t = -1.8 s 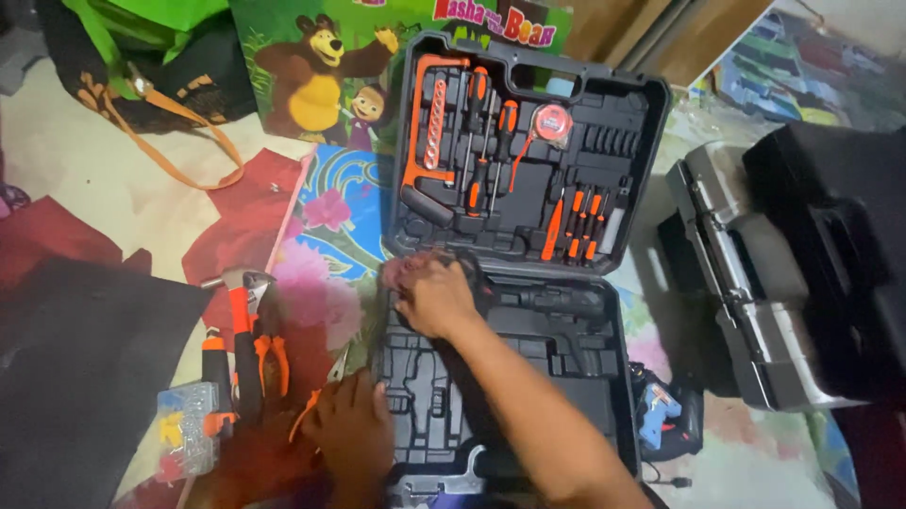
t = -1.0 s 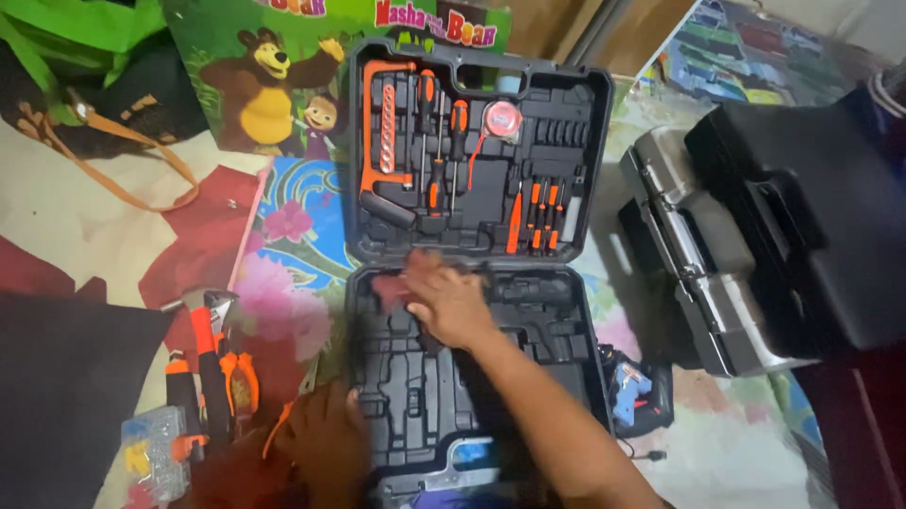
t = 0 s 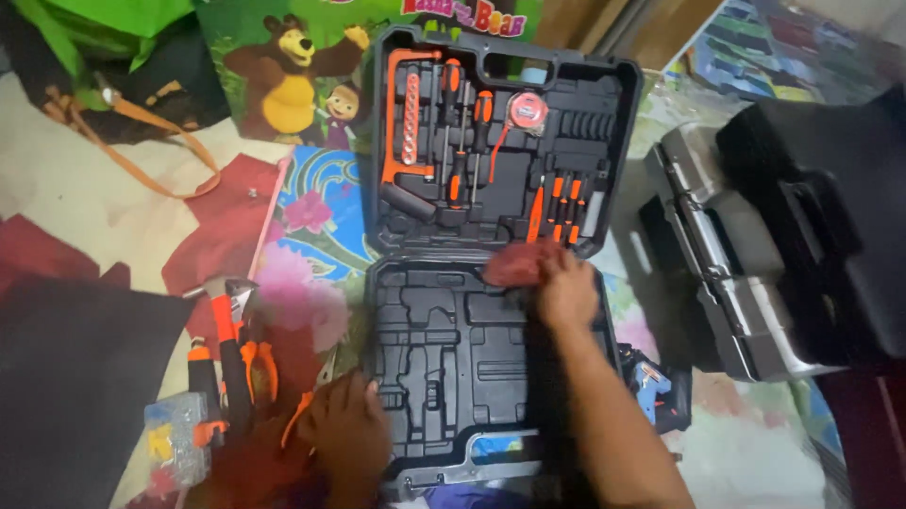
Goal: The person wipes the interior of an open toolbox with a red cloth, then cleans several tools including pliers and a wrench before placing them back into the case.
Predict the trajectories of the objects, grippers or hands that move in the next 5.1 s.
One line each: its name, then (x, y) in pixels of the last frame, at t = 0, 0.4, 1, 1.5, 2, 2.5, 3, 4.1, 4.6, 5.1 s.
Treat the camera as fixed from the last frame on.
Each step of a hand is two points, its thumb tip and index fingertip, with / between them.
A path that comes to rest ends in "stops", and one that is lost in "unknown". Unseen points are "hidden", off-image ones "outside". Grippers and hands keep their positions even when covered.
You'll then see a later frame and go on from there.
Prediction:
red and black cloth: (521, 266) (504, 275) (548, 297) (544, 296) (439, 280) (442, 347) (424, 323) (432, 453) (411, 304) (411, 388)
left hand: (372, 385)/(361, 377) (374, 383)/(364, 379) (372, 388)/(360, 400) (373, 387)/(359, 371) (374, 386)/(363, 385) (375, 384)/(362, 376) (372, 385)/(364, 371) (318, 381)/(316, 372) (376, 438)/(382, 394) (371, 430)/(360, 382)
right hand: (547, 277)/(538, 260) (449, 290)/(447, 268) (503, 294)/(506, 289) (523, 317)/(543, 282) (434, 308)/(468, 270) (437, 345)/(450, 358) (375, 378)/(388, 349) (448, 414)/(444, 441) (386, 345)/(392, 312) (446, 349)/(439, 358)

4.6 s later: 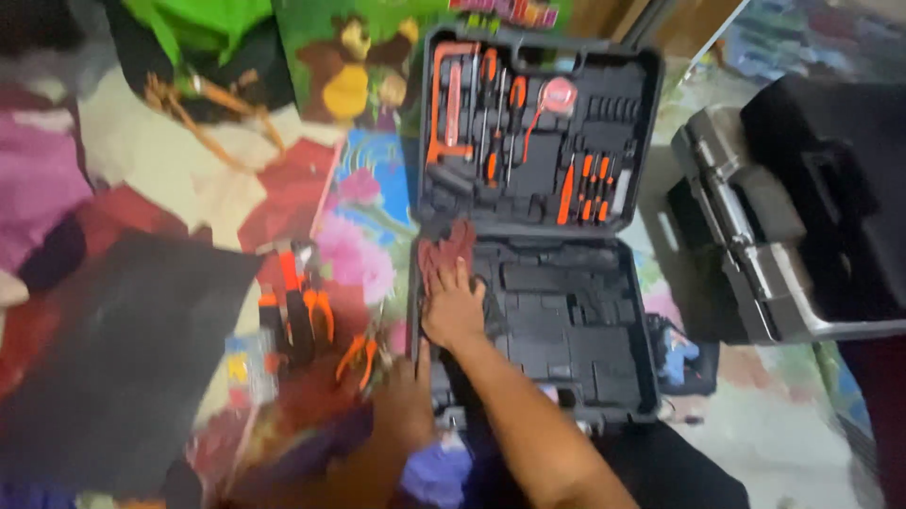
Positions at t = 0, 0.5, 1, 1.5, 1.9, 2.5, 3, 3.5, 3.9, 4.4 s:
red and black cloth: (449, 263) (449, 331) (460, 254) (459, 350) (457, 278) (438, 379) (492, 378) (510, 377) (512, 376) (516, 371)
left hand: (415, 380)/(422, 342) (411, 373)/(402, 330) (404, 375)/(403, 337) (420, 373)/(410, 345) (434, 429)/(405, 339) (413, 382)/(406, 339) (427, 427)/(405, 339) (435, 432)/(407, 342) (426, 423)/(407, 339) (436, 430)/(408, 341)
right hand: (426, 298)/(432, 270) (481, 299)/(475, 305) (410, 292)/(426, 253) (428, 387)/(435, 391) (435, 295)/(448, 271) (447, 401)/(450, 401) (445, 412)/(429, 379) (469, 401)/(459, 399) (439, 421)/(459, 409) (433, 418)/(445, 417)

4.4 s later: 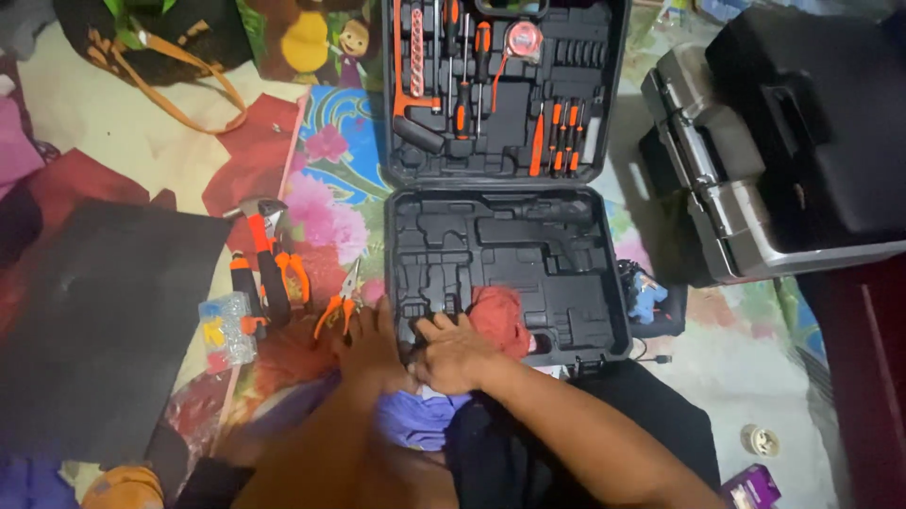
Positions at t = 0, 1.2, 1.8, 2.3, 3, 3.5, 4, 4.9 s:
red and black cloth: (490, 322) (507, 334) (516, 324) (508, 325) (497, 333) (517, 318) (526, 325) (585, 316)
left hand: (415, 383)/(383, 299) (410, 320)/(400, 327) (408, 328)/(398, 320) (401, 336)/(387, 317) (404, 338)/(388, 320) (399, 337)/(386, 326) (408, 322)/(377, 285) (413, 314)/(396, 290)
right hand: (410, 370)/(423, 370) (432, 399)/(456, 366) (478, 371)/(481, 360) (422, 341)/(456, 330) (429, 366)/(429, 348) (484, 281)/(481, 286) (529, 295)/(523, 287) (553, 345)/(566, 342)

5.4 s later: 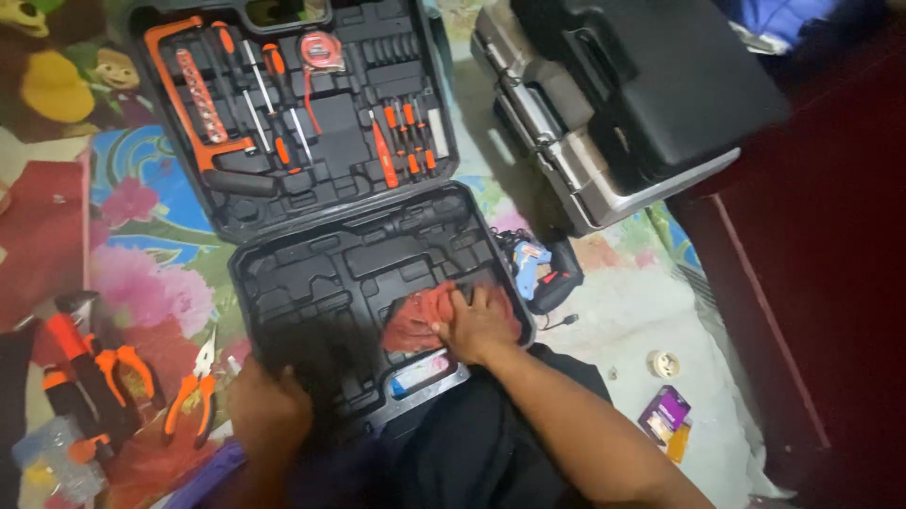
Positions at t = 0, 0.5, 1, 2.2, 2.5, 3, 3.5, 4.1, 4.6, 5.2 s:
red and black cloth: (432, 318) (418, 354) (436, 347) (522, 309) (498, 309) (466, 320) (413, 249) (352, 251) (453, 224) (424, 201)
left hand: (287, 368)/(267, 364) (289, 376)/(266, 374) (280, 377)/(262, 378) (284, 377)/(260, 359) (281, 375)/(231, 349) (285, 379)/(234, 352) (290, 378)/(242, 348) (289, 378)/(241, 355) (291, 376)/(231, 346) (290, 380)/(242, 354)
right hand: (431, 323)/(452, 292) (432, 402)/(436, 338) (447, 346)/(467, 343) (470, 301)/(476, 279) (453, 292)/(451, 288) (456, 328)/(453, 317) (384, 246)/(383, 238) (291, 255)/(275, 238) (480, 153)/(504, 141) (419, 177)/(444, 183)

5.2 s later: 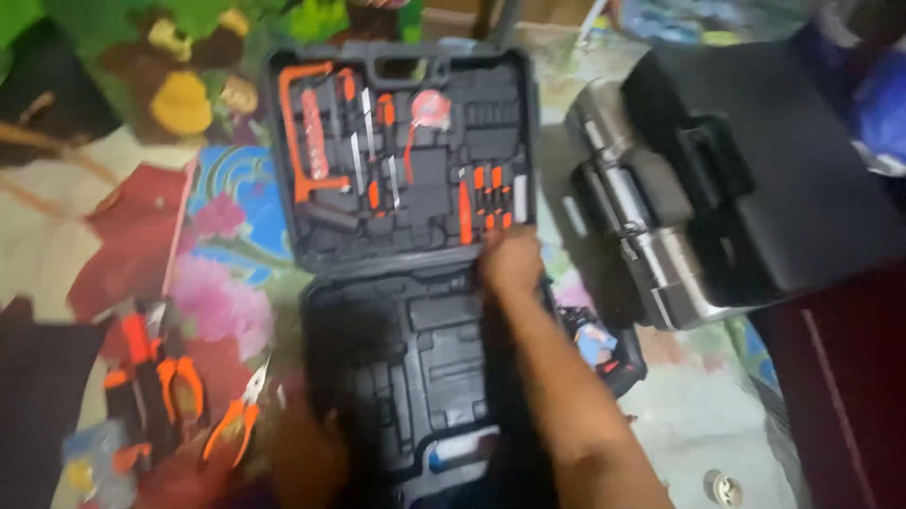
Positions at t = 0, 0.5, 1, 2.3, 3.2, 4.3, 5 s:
red and black cloth: (494, 254) (516, 290) (547, 398) (380, 466) (347, 347) (427, 315) (418, 321)
left hand: (333, 415)/(293, 379) (332, 413)/(300, 388) (330, 416)/(323, 412) (297, 354)/(313, 375) (287, 362)/(288, 362) (315, 390)/(307, 387) (311, 388)/(307, 387)
right hand: (494, 231)/(516, 240) (531, 282)/(553, 270) (559, 376)/(586, 388) outside (285, 350)/(292, 337) (347, 304)/(368, 300) (370, 292)/(388, 300)

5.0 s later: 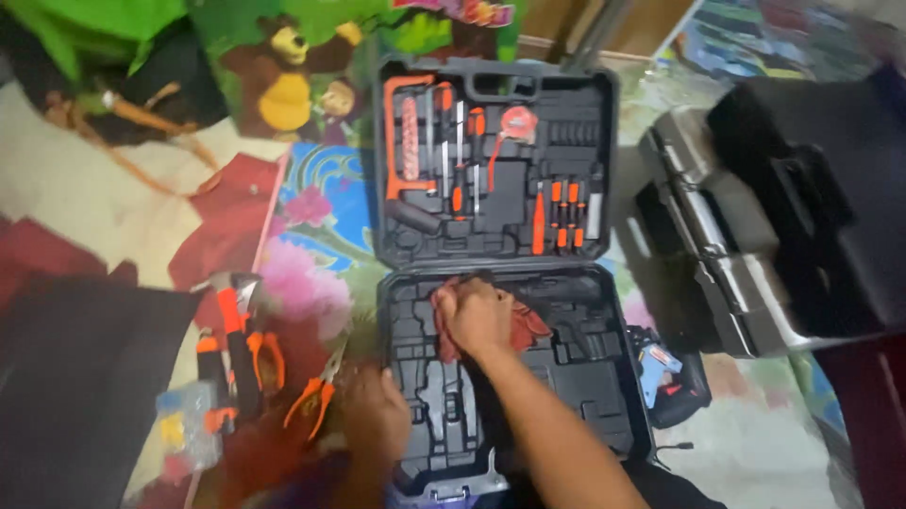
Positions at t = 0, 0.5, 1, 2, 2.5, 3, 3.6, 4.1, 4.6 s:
red and black cloth: (488, 320) (413, 363) (439, 343) (526, 356) (518, 346) (515, 344) (519, 343) (509, 336) (525, 346)
left hand: (385, 372)/(380, 371) (383, 390)/(377, 370) (392, 387)/(383, 378) (387, 370)/(380, 371) stops
right hand: (447, 287)/(460, 297) (429, 299)/(443, 282) (503, 307)/(507, 287) (423, 300)/(428, 296) (409, 288)/(422, 291) (409, 291)/(416, 293) (414, 293)/(422, 294) (398, 303)/(397, 302) (428, 306)/(421, 303)

